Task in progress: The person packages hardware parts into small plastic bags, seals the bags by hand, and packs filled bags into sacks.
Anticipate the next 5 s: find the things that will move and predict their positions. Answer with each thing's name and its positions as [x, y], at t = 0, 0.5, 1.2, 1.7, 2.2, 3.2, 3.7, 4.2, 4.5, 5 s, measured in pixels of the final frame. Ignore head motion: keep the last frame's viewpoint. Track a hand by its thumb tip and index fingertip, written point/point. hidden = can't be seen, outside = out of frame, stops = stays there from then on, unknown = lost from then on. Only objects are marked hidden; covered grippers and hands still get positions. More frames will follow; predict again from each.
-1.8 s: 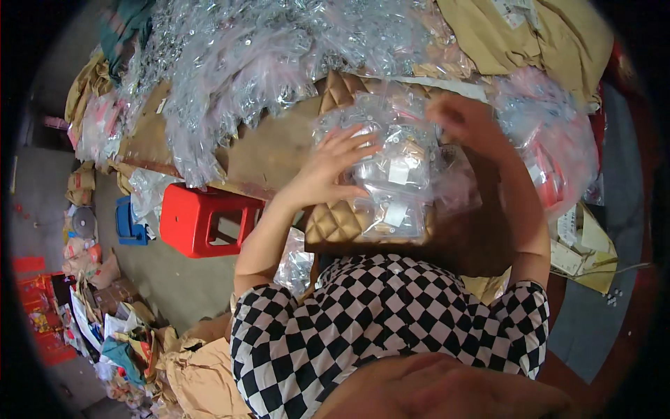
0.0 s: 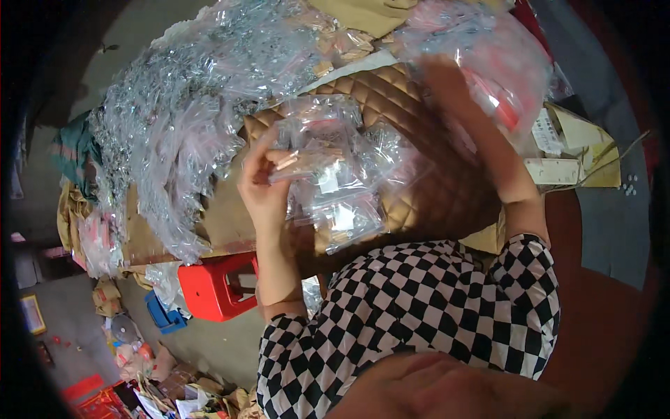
small bag of wooden dowels: [306, 161] [289, 190] hidden hidden hidden hidden hidden hidden hidden hidden
clear zip bag of metal hardware: hidden hidden hidden hidden hidden [301, 166] [300, 206] [284, 216] [302, 232] [296, 221]
left hand: [293, 169]/[284, 145] [280, 194]/[269, 176] [316, 205]/[315, 189] [266, 138]/[251, 118] [151, 136]/[151, 126] [282, 189]/[289, 183] [283, 220]/[295, 211] [273, 231]/[272, 222] [294, 237]/[293, 224] [300, 209]/[287, 190]
right hand: [415, 71]/[419, 71] [475, 123]/[472, 107] [458, 144]/[461, 134] [368, 146]/[357, 140] [462, 147]/[456, 137] [314, 146]/[302, 130] [333, 217]/[295, 214] [317, 198]/[311, 190] [316, 214]/[311, 214] [299, 194]/[295, 183]

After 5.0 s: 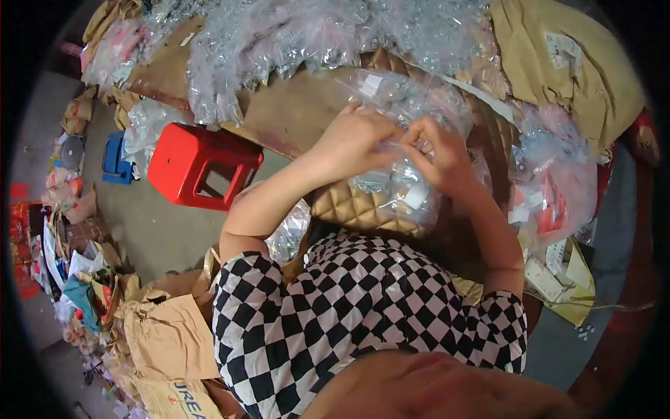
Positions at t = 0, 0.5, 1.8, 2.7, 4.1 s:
clear zip bag of metal hardware: [381, 168] [368, 165] [243, 271] hidden hidden
left hand: [392, 161]/[395, 136] [359, 141]/[358, 130] [238, 279]/[230, 275] [273, 313]/[254, 330] [246, 271]/[242, 267]
right hand: [406, 150]/[415, 139] [413, 160]/[421, 154] [487, 131]/[479, 114] [296, 247]/[292, 233] [422, 209]/[430, 171]

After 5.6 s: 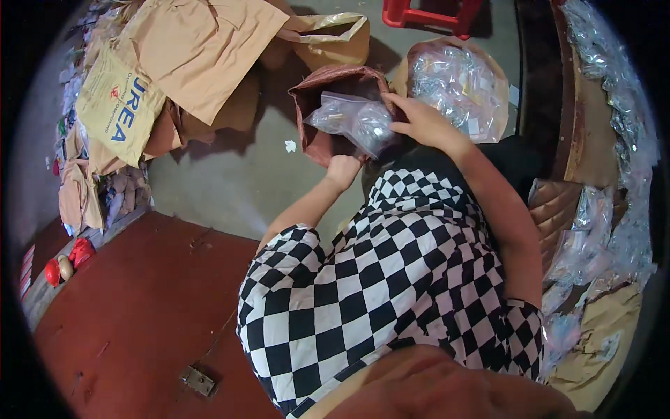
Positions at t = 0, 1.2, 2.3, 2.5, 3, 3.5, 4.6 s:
filled clear hardware bag: hidden hidden [620, 234] [603, 204] [356, 123] [355, 125] hidden
bunch of filled hardware bags: hidden hidden [550, 277] [554, 291] [561, 280] [463, 174] hidden
left hand: [355, 165]/[356, 161] [547, 234]/[579, 245] [629, 194]/[637, 205] [615, 154]/[630, 176] [340, 109]/[344, 104] [348, 68]/[352, 65] [320, 104]/[292, 81]
right hand: [397, 128]/[391, 111] [581, 277]/[602, 281] [559, 264]/[570, 256] [564, 295]/[571, 291] [570, 287]/[580, 286] [466, 195]/[473, 171] [589, 230]/[619, 224]

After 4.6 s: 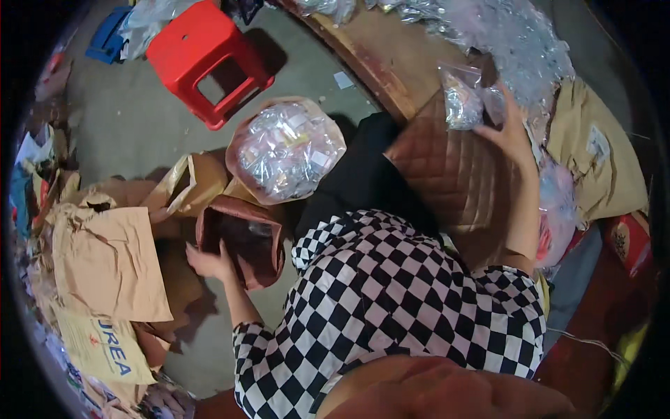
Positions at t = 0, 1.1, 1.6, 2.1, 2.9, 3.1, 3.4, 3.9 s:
filled zip bag of mixed hardware: [462, 100] [265, 161] hidden hidden hidden hidden hidden hidden
left hand: [221, 241]/[190, 245] [248, 274]/[245, 274] [247, 272]/[246, 276] [226, 256]/[230, 258] [235, 188]/[234, 187] [223, 183]/[226, 183] [364, 123]/[357, 92] [490, 85]/[487, 81]
right hand: [479, 120]/[499, 81] [299, 201]/[280, 165] [357, 170]/[336, 156] [492, 146]/[486, 132] [481, 174]/[478, 162] [490, 185]/[493, 167] [479, 188]/[492, 167] [483, 186]/[492, 165]

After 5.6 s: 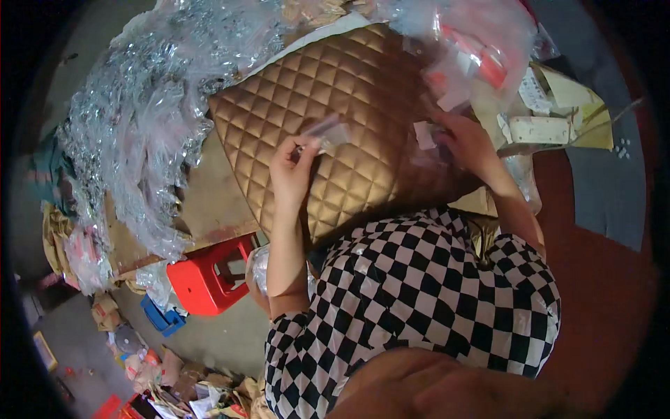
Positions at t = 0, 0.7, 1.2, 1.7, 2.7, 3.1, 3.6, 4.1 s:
small bag of wooden dowels: [328, 134] [323, 117] [350, 127] [353, 111] hidden hidden hidden hidden
small parts bag with white label: [429, 144] [340, 132] [354, 135] [356, 119] hidden hidden hidden hidden
clear zip bag of metal hardware: hidden hidden hidden [294, 141] [321, 148] [304, 165] [318, 158] [291, 157]
left hand: [313, 143]/[314, 142] [326, 130]/[319, 130] [141, 105]/[139, 102] [237, 131]/[236, 120] [302, 201]/[309, 189] [301, 269]/[300, 261] [296, 209]/[293, 193] [263, 197]/[258, 182]
right hand: [440, 143]/[431, 113] [342, 131]/[330, 118] [364, 125]/[355, 115] [362, 113]/[355, 99] [338, 178]/[328, 174] [244, 256]/[231, 245] [286, 258]/[248, 240] [288, 149]/[285, 144]

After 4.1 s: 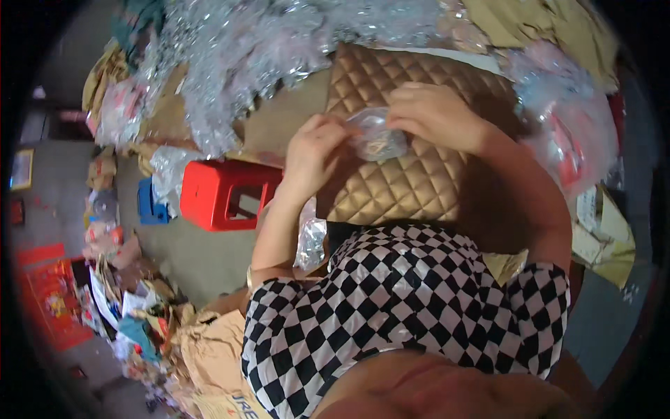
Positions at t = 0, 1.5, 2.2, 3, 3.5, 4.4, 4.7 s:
clear zip bag of metal hardware: [377, 135] [390, 128] [398, 137] [318, 299] hidden hidden hidden
small bag of wooden dowels: hidden hidden hidden hidden hidden [431, 87] [417, 112]
left hand: [350, 148]/[356, 132] [361, 112]/[359, 108] [379, 125]/[374, 123] [299, 287]/[298, 282] [375, 134]/[373, 126] [418, 98]/[424, 93] [417, 122]/[414, 94]
right hand: [399, 123]/[398, 118] [402, 107]/[394, 94] [396, 116]/[389, 109] [430, 113]/[423, 102] [425, 42]/[426, 32] [458, 75]/[453, 75] [521, 108]/[521, 104]

